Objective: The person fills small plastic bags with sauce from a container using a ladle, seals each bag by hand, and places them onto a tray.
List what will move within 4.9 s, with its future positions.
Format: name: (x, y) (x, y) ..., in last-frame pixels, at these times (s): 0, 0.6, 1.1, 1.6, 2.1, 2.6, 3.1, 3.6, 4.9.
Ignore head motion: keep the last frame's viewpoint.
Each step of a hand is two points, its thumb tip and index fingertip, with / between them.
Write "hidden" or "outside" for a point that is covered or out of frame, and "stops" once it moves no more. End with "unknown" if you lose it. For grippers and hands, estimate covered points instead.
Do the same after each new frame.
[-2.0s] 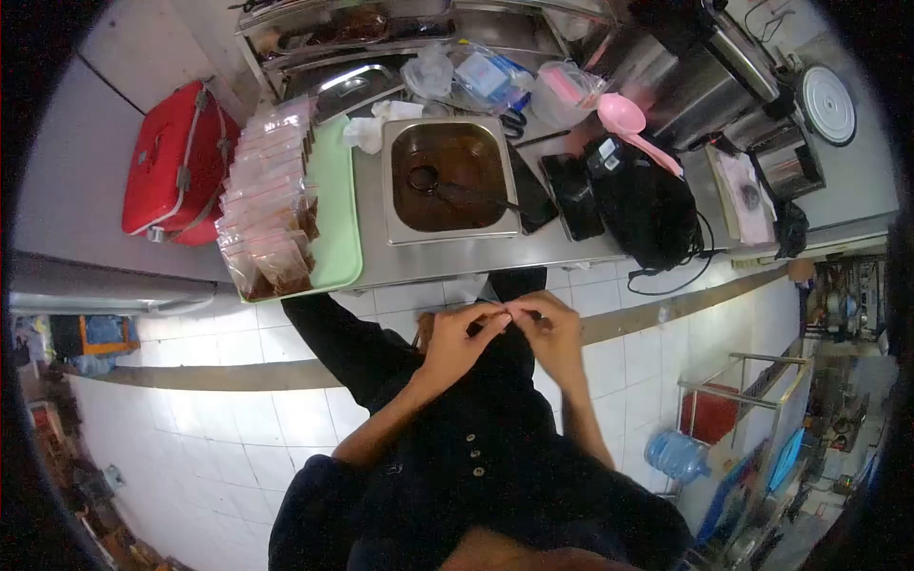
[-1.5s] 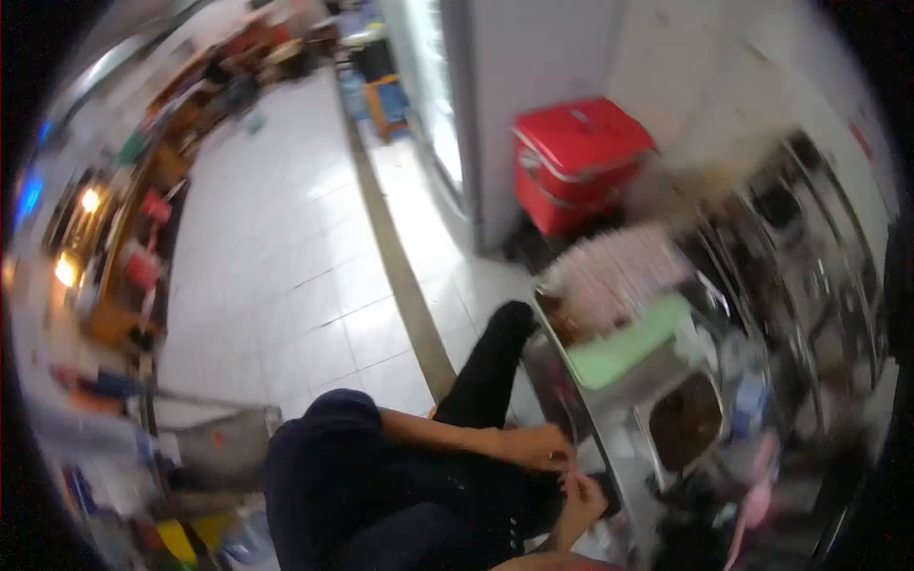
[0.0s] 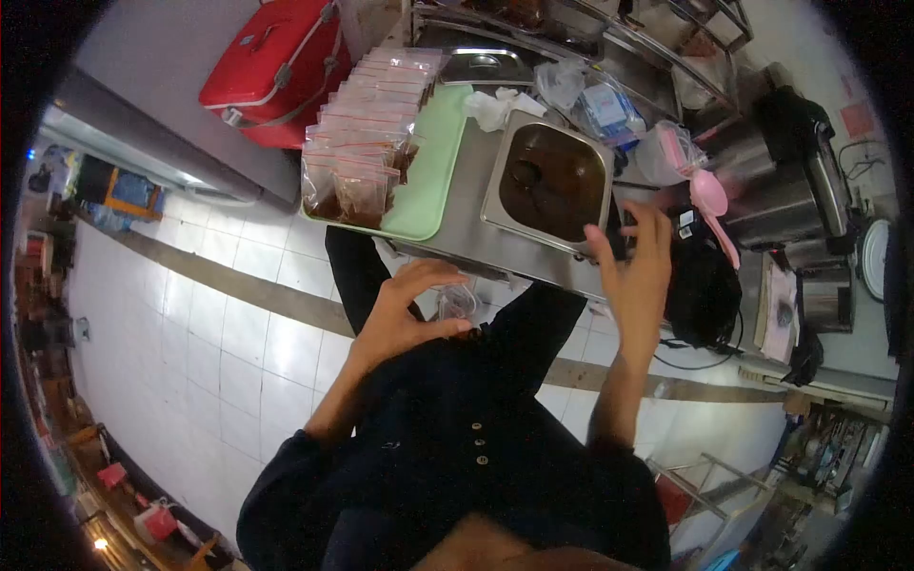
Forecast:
black ladle: (550, 208) (555, 200) (570, 211) (602, 184) (610, 179) (646, 136) (636, 145) (629, 152) (562, 220)
small clear zip bag: (456, 303) (445, 305) (457, 292) (509, 163) (519, 153) (576, 163) (582, 167) (579, 165) (548, 139)
left hand: (465, 329)/(464, 282) (452, 341)/(449, 277) (459, 324)/(458, 260) (521, 194)/(516, 138) (541, 181)/(525, 132) (592, 173)/(577, 136) (599, 181)/(585, 144) (598, 183)/(590, 146) (575, 166)/(556, 107)
right hand: (599, 225)/(619, 225) (585, 206)/(579, 200) (603, 223)/(597, 227) (633, 212)/(620, 212) (642, 204)/(631, 204) (688, 172)/(676, 174) (675, 181)/(664, 178) (671, 189)/(659, 180) (568, 143)/(581, 128)

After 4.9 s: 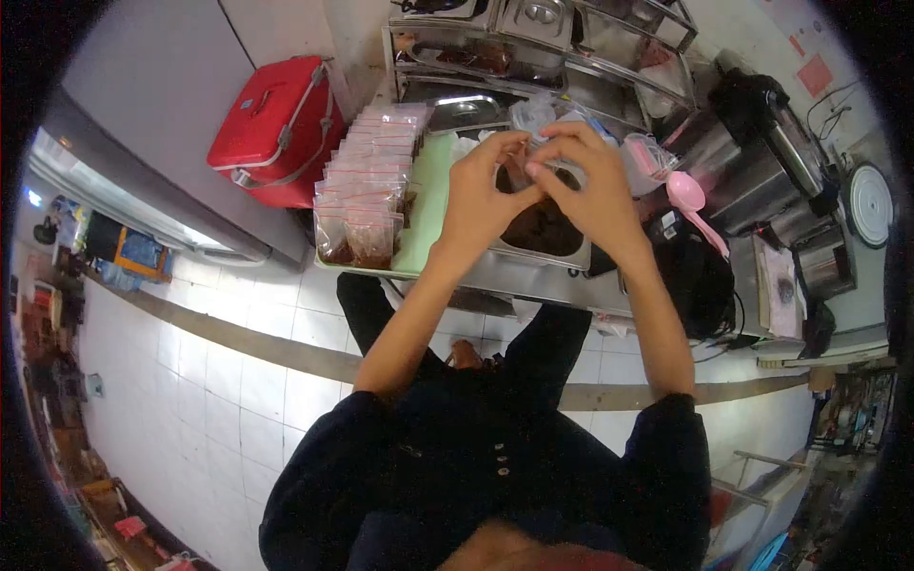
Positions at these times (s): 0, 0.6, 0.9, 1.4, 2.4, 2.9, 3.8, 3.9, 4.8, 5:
small clear zip bag: (521, 166) (536, 174) (531, 193) (518, 214) (368, 237) stops
left hand: (549, 186)/(525, 139) (522, 170)/(524, 161) (523, 179)/(522, 166) (513, 198)/(513, 190) (361, 265)/(354, 260) (363, 266)/(354, 257) (435, 177)/(432, 173) (454, 126)/(454, 123) (499, 139)/(494, 120) (523, 165)/(517, 139)
right hand: (538, 166)/(547, 152) (552, 168)/(550, 147) (541, 181)/(546, 175) (532, 197)/(533, 191) (369, 224)/(370, 222) (366, 224)/(364, 216) (637, 176)/(636, 175) (637, 212)/(637, 208) (671, 144)/(672, 143) (670, 137)/(665, 138)

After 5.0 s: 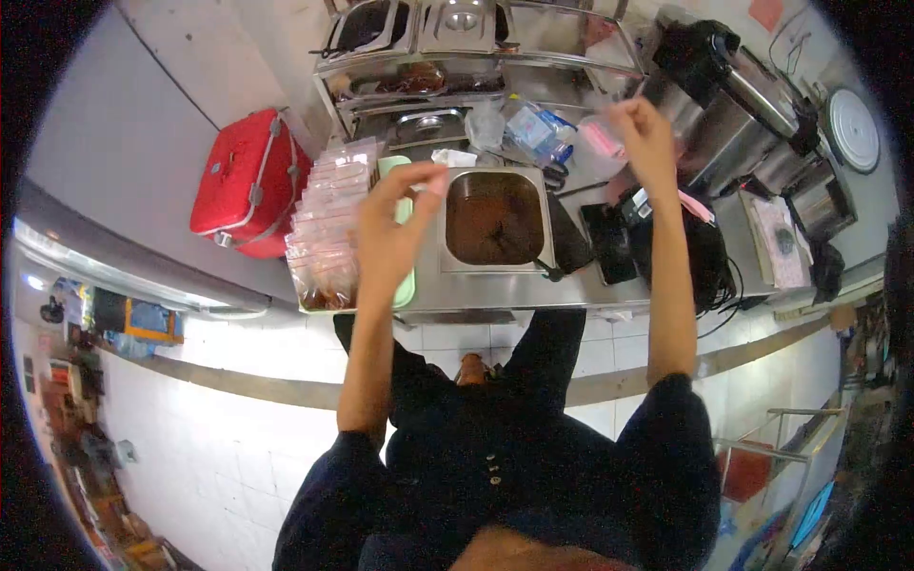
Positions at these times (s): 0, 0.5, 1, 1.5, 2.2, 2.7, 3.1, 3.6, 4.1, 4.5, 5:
black ladle: (516, 251) (516, 251) (516, 251) (516, 251) (516, 251) (505, 221) (515, 240) (523, 223) (542, 207) (560, 142) (546, 166)
small clear zip bag: (600, 134) (484, 260) (455, 279) (483, 316) (442, 317) (416, 337) (403, 338) (393, 284) (453, 216) (467, 208) (491, 205)
left hand: (448, 188)/(440, 162) (462, 286)/(466, 283) (468, 306)/(458, 306) (467, 300)/(461, 284) (460, 331)/(447, 284) (428, 365)/(410, 313) (414, 366)/(408, 313) (406, 301)/(396, 251) (470, 230)/(451, 190) (490, 211)/(470, 181) (508, 210)/(495, 181)
right hand: (614, 114)/(610, 116) (517, 226)/(533, 199) (478, 308)/(473, 295) (491, 318)/(495, 307) (502, 283)/(517, 273) (523, 218)/(531, 212) (522, 241)/(523, 239) (553, 228)/(548, 236) (573, 219)/(562, 219) (601, 157)/(589, 162) (583, 179)/(570, 180)

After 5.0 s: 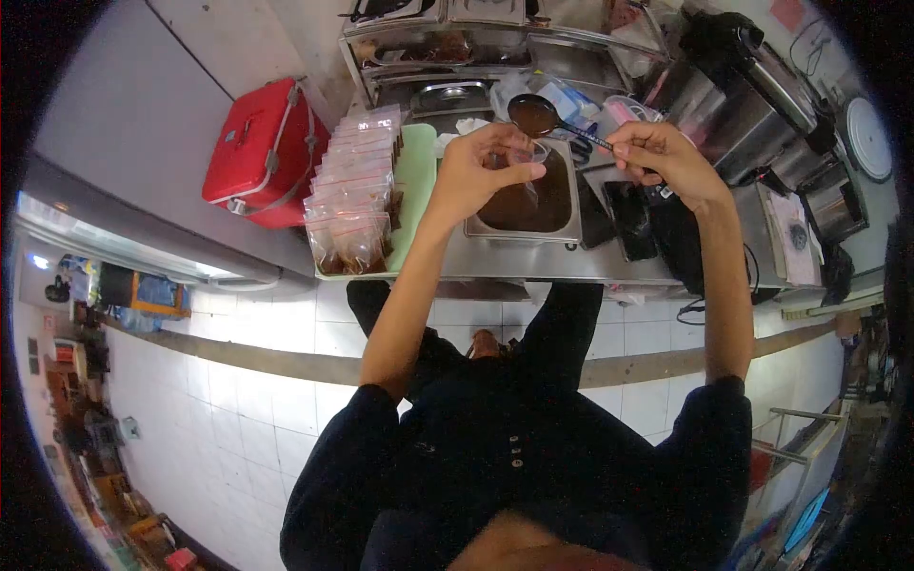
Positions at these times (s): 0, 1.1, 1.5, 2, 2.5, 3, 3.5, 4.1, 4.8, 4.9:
black ladle: (581, 133) (580, 135) (579, 118) (533, 219) stops
small clear zip bag: (524, 168) (514, 163) (496, 159) (470, 157) (492, 165) (488, 173) (489, 199) (411, 127) (416, 115) (416, 114)
left hand: (541, 174)/(528, 146) (541, 176)/(515, 109) (523, 172)/(497, 108) (506, 172)/(460, 110) (479, 156)/(472, 133) (481, 150)/(480, 144) (487, 177)/(485, 166) (433, 197)/(413, 174) (420, 273)/(418, 258) (436, 271)/(436, 259)
right hand: (616, 149)/(603, 149) (620, 151)/(613, 153) (621, 134)/(609, 138) (524, 151)/(528, 133) (511, 128)/(505, 121) (502, 150)/(502, 136) (504, 171)/(505, 162) (436, 94)/(428, 98) (416, 95)/(425, 75) (425, 105)/(427, 92)

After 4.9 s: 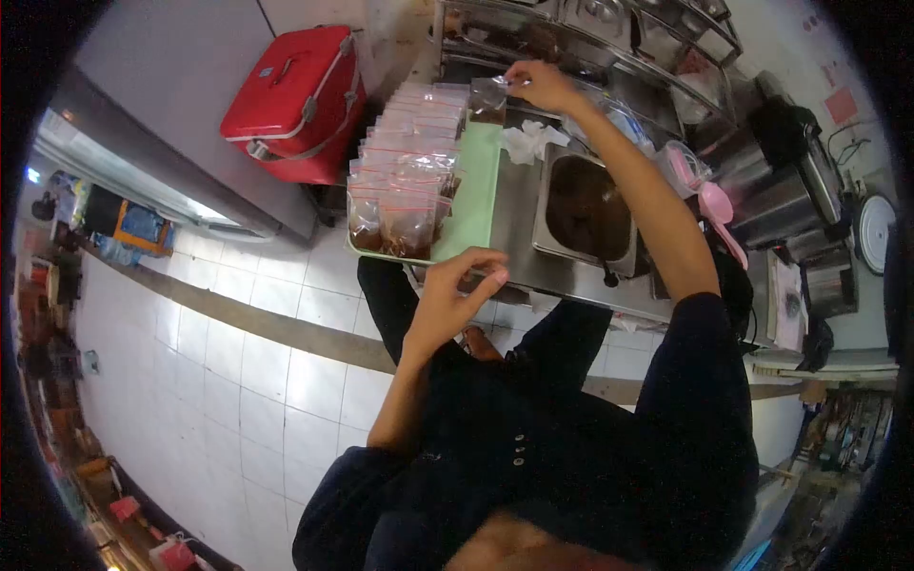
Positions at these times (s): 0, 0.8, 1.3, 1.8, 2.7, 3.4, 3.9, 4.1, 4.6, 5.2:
black ladle: (593, 247) (593, 247) (593, 247) (593, 247) (593, 247) (593, 247) (593, 247) (611, 240) (598, 224) (619, 220)
small clear zip bag: hidden hidden hidden (707, 182) (629, 320) (613, 336) (566, 315) (529, 310) (525, 325) (533, 251)
left hand: (504, 278)/(502, 264) (511, 289)/(510, 277) (544, 317)/(544, 307) (631, 281)/(634, 260) (639, 324)/(626, 317) (629, 313)/(634, 296) (575, 335)/(581, 281) (535, 327)/(538, 280) (529, 356)/(530, 300) (540, 281)/(538, 220)
right hand: (500, 95)/(503, 82) (535, 105)/(542, 96) (694, 157)/(694, 158) (736, 191)/(732, 185) (643, 316)/(643, 303) (623, 338)/(629, 325) (619, 288)/(637, 269) (629, 254)/(635, 242) (613, 238)/(610, 232) (654, 240)/(643, 241)

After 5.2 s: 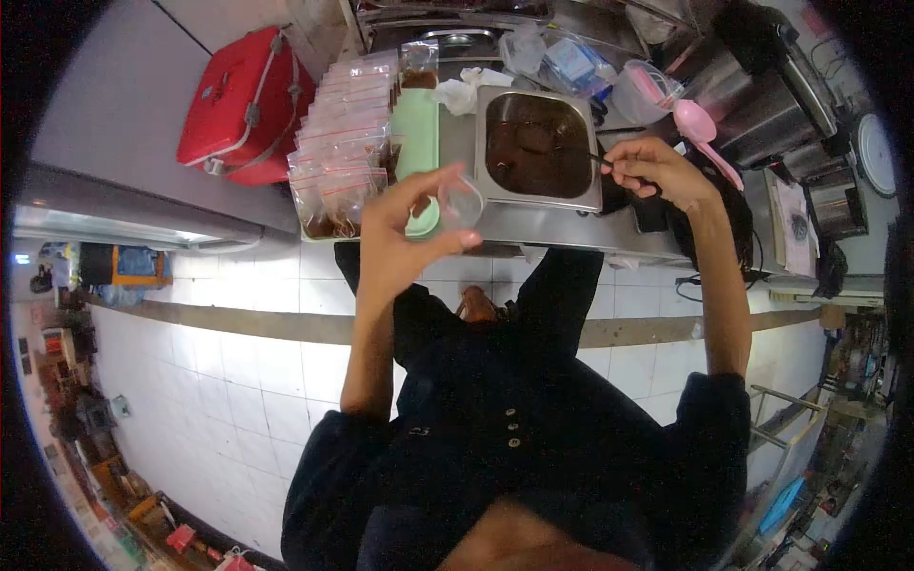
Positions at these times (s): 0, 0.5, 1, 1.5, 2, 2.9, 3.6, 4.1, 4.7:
black ladle: (576, 151) (599, 144) (630, 102) (622, 105) (623, 107) (624, 94) (570, 202) stops
small clear zip bag: (458, 204) (503, 118) (521, 125) (548, 129) (553, 135) (548, 135) (511, 129) (534, 132) (526, 176)
left hand: (473, 235)/(459, 170) (522, 137)/(507, 94) (539, 152)/(517, 105) (566, 146)/(554, 109) (574, 150)/(561, 113) (569, 149)/(559, 103) (540, 145)/(519, 90) (519, 129)/(518, 120) (521, 155)/(523, 146)
right hand: (618, 168)/(606, 170) (631, 161)/(618, 163) (666, 126)/(655, 130) (663, 132)/(648, 132) (663, 138)/(646, 131) (670, 125)/(655, 122) (537, 135)/(547, 116) (563, 126)/(555, 104) (545, 156)/(549, 149)

